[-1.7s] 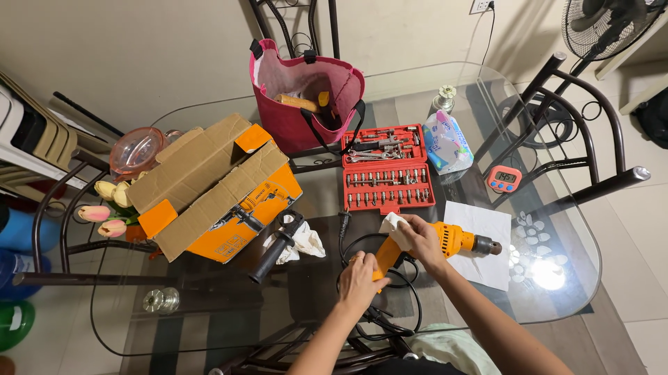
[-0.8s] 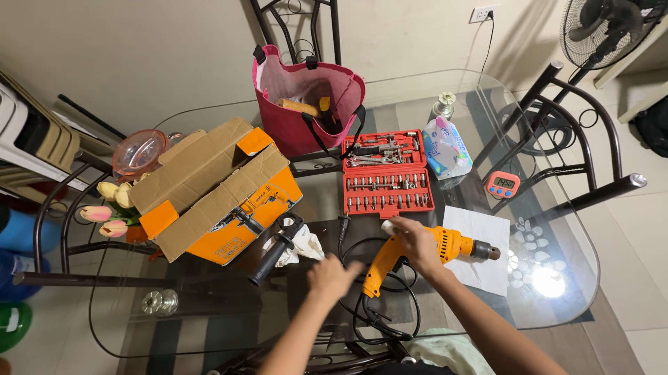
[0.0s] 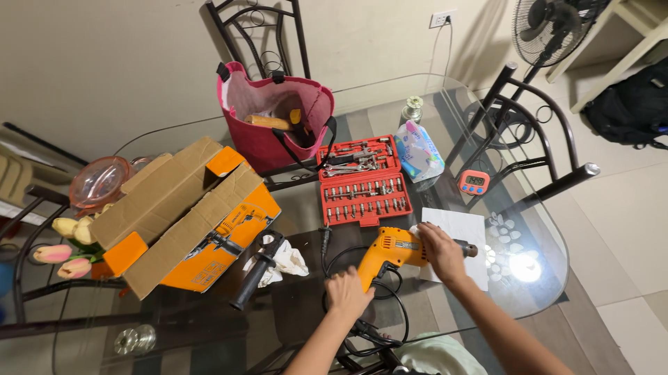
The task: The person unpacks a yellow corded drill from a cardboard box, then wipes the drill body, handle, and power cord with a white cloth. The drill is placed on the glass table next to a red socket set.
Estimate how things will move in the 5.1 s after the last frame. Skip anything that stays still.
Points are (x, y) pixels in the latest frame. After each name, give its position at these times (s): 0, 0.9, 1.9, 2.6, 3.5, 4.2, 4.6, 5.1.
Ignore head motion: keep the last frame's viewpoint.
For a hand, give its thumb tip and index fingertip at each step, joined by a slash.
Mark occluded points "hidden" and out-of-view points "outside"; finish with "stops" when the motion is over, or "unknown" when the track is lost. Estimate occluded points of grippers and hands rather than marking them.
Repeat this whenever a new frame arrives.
small white wiping tissue: (416, 229) (430, 223) (395, 226) hidden (432, 235) (451, 234) (460, 234) (393, 231)
left hand: (373, 289)/(353, 282) (378, 280)/(355, 261) (380, 282)/(357, 261) (372, 276)/(356, 268) (382, 282)/(352, 269) stops
right hand: (422, 238)/(421, 226) (438, 226)/(436, 223) (393, 225)/(401, 225) (366, 260)/(357, 246) (444, 248)/(438, 231) (474, 244)/(472, 234) (466, 235)/(463, 231) (390, 252)/(385, 235)

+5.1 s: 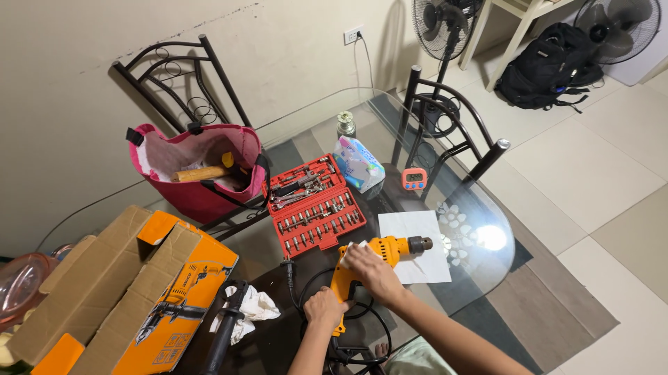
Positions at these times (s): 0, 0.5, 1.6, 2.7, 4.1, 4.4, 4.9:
yellow corded drill: (371, 257) (370, 256) (389, 241) (389, 276) (387, 277) (393, 276) (395, 275)
small white wiping tissue: (356, 248) (349, 253) (432, 204) (431, 217) (385, 271) (348, 273) (349, 270)
left hand: (356, 302)/(326, 296) (355, 301)/(333, 295) (359, 288)/(348, 280) (337, 287)/(351, 271) (322, 281)/(323, 256) (321, 282)/(324, 254) (309, 280)/(306, 263)
right hand: (358, 270)/(349, 254) (358, 272)/(344, 256) (439, 203)/(436, 201) (438, 217)/(434, 211) (391, 290)/(378, 275) (342, 297)/(330, 281) (338, 294)/(322, 276)

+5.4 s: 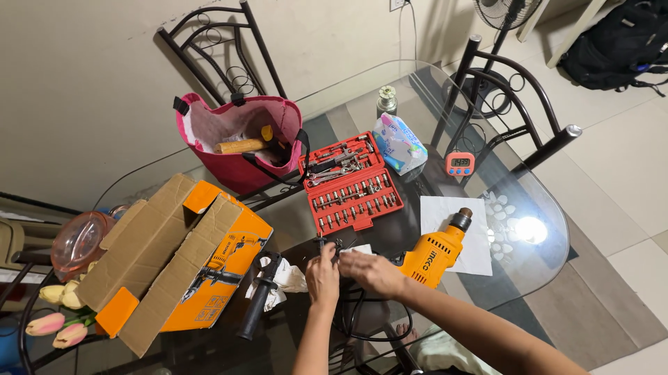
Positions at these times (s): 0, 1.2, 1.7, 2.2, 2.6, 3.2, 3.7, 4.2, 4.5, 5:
small white wiping tissue: (358, 251) (380, 266) (397, 265) (390, 263) (393, 272) (406, 256) (399, 269) (417, 241) (439, 226) (446, 238)
left hand: (333, 263)/(331, 247) (345, 271)/(351, 249) (347, 268)/(351, 255) (355, 268)/(360, 268) (354, 271)/(361, 267) (352, 277)/(356, 274) (354, 270)/(357, 265) (399, 294)/(392, 240) (398, 283)/(396, 246) (398, 289)/(396, 247)
right hand: (354, 274)/(341, 265) (383, 284)/(374, 272) (409, 285)/(392, 269) (396, 275)/(387, 264) (400, 286)/(393, 275) (412, 276)/(402, 263) (398, 291)/(392, 278) (416, 261)/(409, 248) (441, 243)/(434, 230) (455, 244)/(453, 232)

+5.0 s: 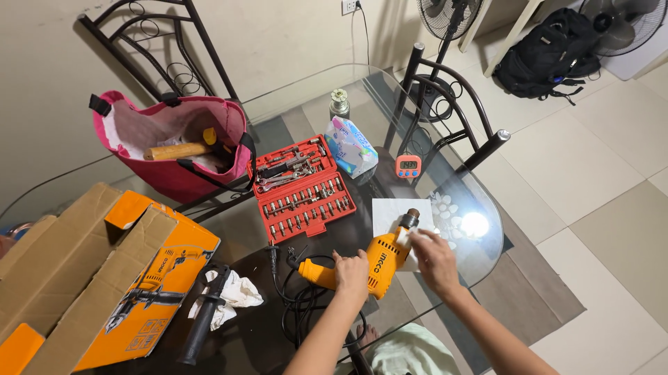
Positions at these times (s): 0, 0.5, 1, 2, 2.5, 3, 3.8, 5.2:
small white wiping tissue: (405, 237) (406, 199) (416, 208) (416, 204) (416, 207) (426, 202) (402, 225) (413, 218)
left hand: (361, 291)/(358, 249) (362, 276)/(358, 251) (361, 272)/(359, 251) (360, 270)/(358, 251) (360, 271)/(359, 250) (360, 272)/(357, 250) (370, 273)/(370, 232) (370, 289)/(357, 243)
right hand: (413, 243)/(411, 231) (412, 201)/(411, 194) (415, 206)/(421, 206) (412, 208)/(428, 211) (404, 207)/(418, 205) (428, 201)/(428, 207) (404, 244)/(404, 231) (419, 224)/(415, 217)

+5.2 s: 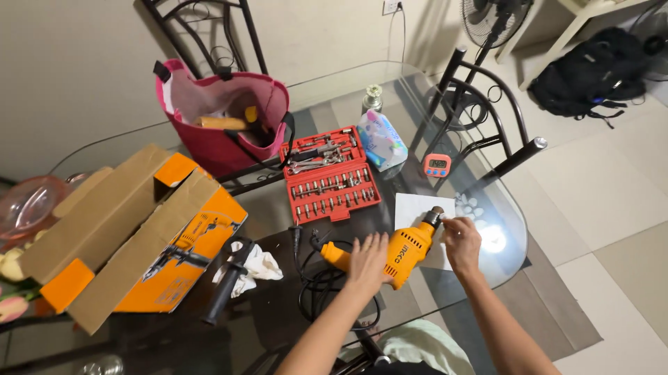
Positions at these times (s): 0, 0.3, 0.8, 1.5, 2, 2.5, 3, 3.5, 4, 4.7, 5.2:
small white wiping tissue: (443, 220) (425, 213) (310, 232) hidden hidden hidden hidden hidden hidden hidden hidden
crumpled white tissue wad: (255, 268) (255, 268) (255, 268) (255, 268) (265, 262) (280, 270) (267, 268) stops
large white tissue: hidden hidden hidden hidden hidden hidden hidden (409, 124) (414, 99) (394, 193) (426, 227)
colorful tissue pack: (382, 141) (382, 141) (382, 141) (382, 141) (382, 141) (382, 141) (382, 141) (398, 134) (392, 122) (397, 130) (397, 130)
left hand: (389, 281)/(383, 234) (308, 248)/(310, 235) (307, 225)/(310, 217) (383, 224)/(376, 203) (270, 265)/(267, 265) (262, 270)/(263, 257) (323, 206)/(325, 201) (366, 185)/(369, 182) (363, 192)/(366, 190) (389, 207)/(391, 202) (370, 268)/(365, 242)
right hand: (448, 226)/(445, 219) (433, 208)/(435, 200) (359, 233)/(359, 218) (438, 235)/(440, 230) (356, 236)/(354, 231) (284, 252)/(281, 250) (398, 147)/(400, 136) (409, 128)/(408, 124) (427, 84)/(429, 83) (423, 191)/(424, 183) (430, 247)/(433, 225)

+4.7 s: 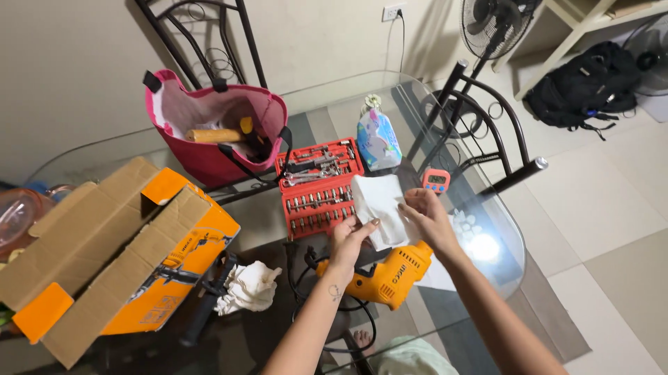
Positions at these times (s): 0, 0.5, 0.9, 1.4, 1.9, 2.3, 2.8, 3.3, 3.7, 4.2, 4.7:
large white tissue: (379, 209) (411, 242) (369, 268) (402, 248) (426, 256) (407, 240) (442, 245) (413, 250) (379, 286) (375, 287) (440, 259)
left hand: (374, 224)/(376, 218) (356, 285)/(351, 258) (340, 299)/(342, 271) (358, 309)/(359, 251) (380, 309)/(386, 258) (380, 308)/(386, 256) (379, 310)/(385, 256) (382, 308)/(385, 258) (318, 248)/(312, 239) (315, 273)/(327, 247) (339, 275)/(346, 263)
right hand: (407, 207)/(408, 198) (416, 263)/(418, 241) (355, 289)/(356, 264) (407, 267)/(405, 246) (426, 276)/(424, 258) (407, 251)/(408, 243) (441, 264)/(442, 251) (408, 280)/(407, 261) (383, 306)/(367, 289) (377, 311)/(361, 295) (454, 273)/(451, 267)

